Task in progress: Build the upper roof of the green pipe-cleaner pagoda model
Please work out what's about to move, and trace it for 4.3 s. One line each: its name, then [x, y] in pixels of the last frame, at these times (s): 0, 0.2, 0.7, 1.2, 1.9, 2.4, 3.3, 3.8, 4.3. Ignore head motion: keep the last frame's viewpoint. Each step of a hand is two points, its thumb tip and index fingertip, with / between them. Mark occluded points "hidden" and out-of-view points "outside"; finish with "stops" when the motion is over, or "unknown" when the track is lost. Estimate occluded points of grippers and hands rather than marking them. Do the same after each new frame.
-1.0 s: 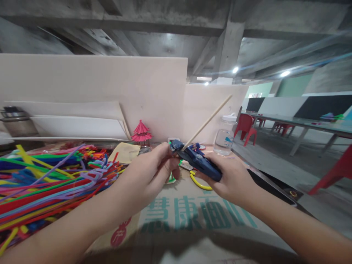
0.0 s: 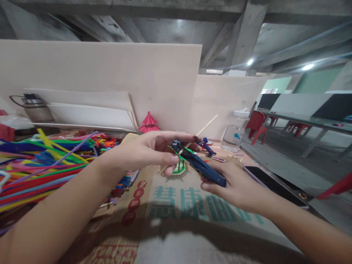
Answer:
long wooden stick: [194, 139] [193, 140] [192, 139] [192, 138] [192, 137] [189, 139] [185, 145] [184, 145] [183, 134]
left hand: [182, 163]/[198, 139] [181, 164]/[197, 139] [182, 164]/[198, 139] [180, 163]/[197, 138] [181, 162]/[197, 138] [180, 160]/[197, 137] [178, 161]/[191, 142] [180, 161]/[191, 142] [175, 158]/[189, 135]
right hand: [197, 185]/[205, 185] [196, 186]/[204, 185] [196, 186]/[202, 184] [196, 186]/[201, 185] [197, 186]/[200, 184] [196, 183]/[204, 184] [192, 179]/[201, 182] [194, 177]/[202, 182] [195, 177]/[199, 175]

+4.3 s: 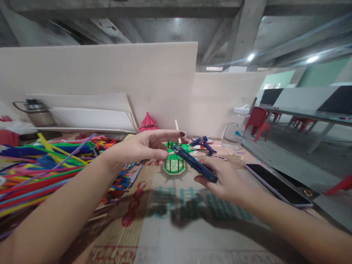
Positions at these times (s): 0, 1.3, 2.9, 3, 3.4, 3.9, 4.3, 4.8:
dark blue cutting pliers: [195, 162] [272, 114] hidden [247, 154] stops
long wooden stick: [179, 133] [205, 142] [114, 114] [108, 115] [105, 111] [188, 131] [233, 151] [237, 153]
pink thread snips: [219, 157] hidden [207, 163] [167, 190] [136, 175] [140, 173] [143, 172] [143, 172]
left hand: [171, 158]/[185, 135] [202, 162]/[201, 155] [163, 124]/[167, 109] [162, 124]/[167, 108] [164, 131]/[170, 118] [187, 156]/[191, 147] [176, 140]/[178, 131] [178, 138]/[175, 136]
right hand: [193, 177]/[197, 174] [239, 126]/[232, 142] [212, 164]/[214, 169] [187, 181]/[189, 186] [148, 174]/[144, 176] [195, 120]/[189, 131] [223, 147]/[226, 152] [226, 147]/[226, 146]

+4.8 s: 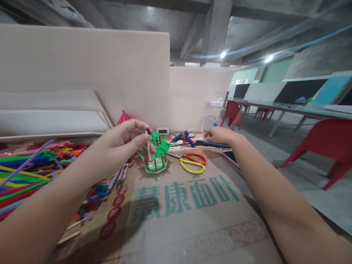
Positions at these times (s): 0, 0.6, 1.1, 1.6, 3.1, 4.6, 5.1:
long wooden stick: [213, 144] [207, 148] stops
short wooden stick piece: [149, 147] [146, 146] [152, 146] [166, 142] [191, 133] [189, 186] [185, 207]
tan sandpaper sheet: [105, 148] [105, 148] [105, 148] [110, 149] [193, 224] [178, 208] [178, 212]
left hand: [152, 136]/[150, 135] [154, 141]/[152, 139] [157, 146]/[154, 151] [119, 134]/[118, 135] [171, 243]/[168, 208] [175, 197]/[174, 191] [178, 210]/[176, 196]
right hand: [205, 140]/[205, 140] [198, 138]/[199, 138] [180, 129]/[177, 133] [164, 126]/[167, 135] [189, 134]/[186, 140] [184, 178]/[189, 191] [180, 202]/[185, 212]

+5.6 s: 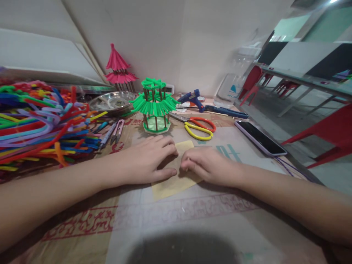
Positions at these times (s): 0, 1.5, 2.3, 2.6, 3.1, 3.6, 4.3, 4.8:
short wooden stick piece: [185, 163] [180, 162] [192, 139] [192, 136] [191, 142] [189, 147] [183, 146] [181, 154]
left hand: [176, 172]/[174, 159] [179, 153]/[178, 151] [176, 165]/[182, 157] [177, 164]/[181, 158] [176, 165]/[180, 159] [176, 164]/[179, 159] [180, 153]/[177, 151] [180, 153]/[177, 149]
right hand: [180, 164]/[183, 172] [177, 162]/[180, 168] [189, 145]/[192, 148] [189, 146]/[193, 149] [189, 148]/[192, 151] [188, 148]/[191, 151] [185, 147]/[191, 143] [178, 154]/[178, 157]

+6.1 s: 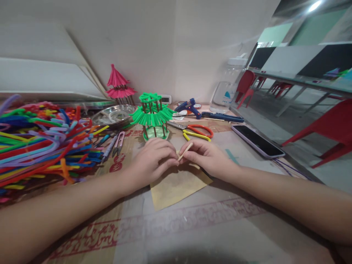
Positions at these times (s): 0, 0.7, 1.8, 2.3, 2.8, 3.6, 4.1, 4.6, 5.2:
short wooden stick piece: [185, 152] [188, 150] [189, 141] [183, 147] [182, 149] [182, 151] [181, 149] [185, 171] [187, 168]
tan sandpaper sheet: [178, 181] [177, 183] [90, 100] [99, 107] [106, 114] stops
left hand: [181, 162]/[177, 165] [178, 172]/[174, 160] [93, 86]/[63, 72] [146, 112]/[148, 105] [172, 154]/[167, 161] [173, 157]/[166, 160] [177, 154]/[169, 169] [172, 159]/[167, 169] [182, 170]/[179, 187]
right hand: [180, 155]/[182, 157] [188, 152]/[189, 158] [187, 145]/[184, 145] [180, 160]/[183, 163] [186, 154]/[183, 147] [191, 146]/[193, 156] [186, 164]/[187, 170] [185, 170]/[187, 167] [188, 168]/[182, 174]

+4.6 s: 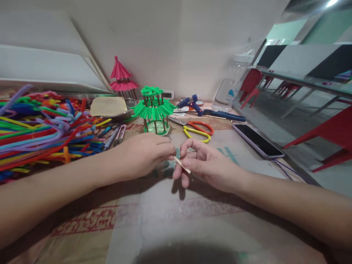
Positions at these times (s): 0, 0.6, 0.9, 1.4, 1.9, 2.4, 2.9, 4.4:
short wooden stick piece: [182, 164] [184, 161] [185, 156] [187, 144] [180, 151] [180, 150] [180, 149] [184, 158]
lavender marker pen: [111, 138] [111, 138] [111, 138] [111, 140] [111, 141] [112, 143] [136, 121] [222, 113]
left hand: [170, 152]/[164, 162] [179, 163]/[175, 179] [180, 166]/[177, 183] [137, 136]/[141, 142] [120, 135]/[115, 134] [123, 137]/[106, 141] [138, 125]/[126, 134] [177, 160]/[174, 162]
right hand: [182, 162]/[184, 160] [184, 161]/[178, 166] [186, 156]/[178, 164] [185, 147]/[187, 154] [184, 149]/[180, 150] [185, 147]/[180, 146] [190, 148]/[181, 126] [200, 114]/[197, 115]

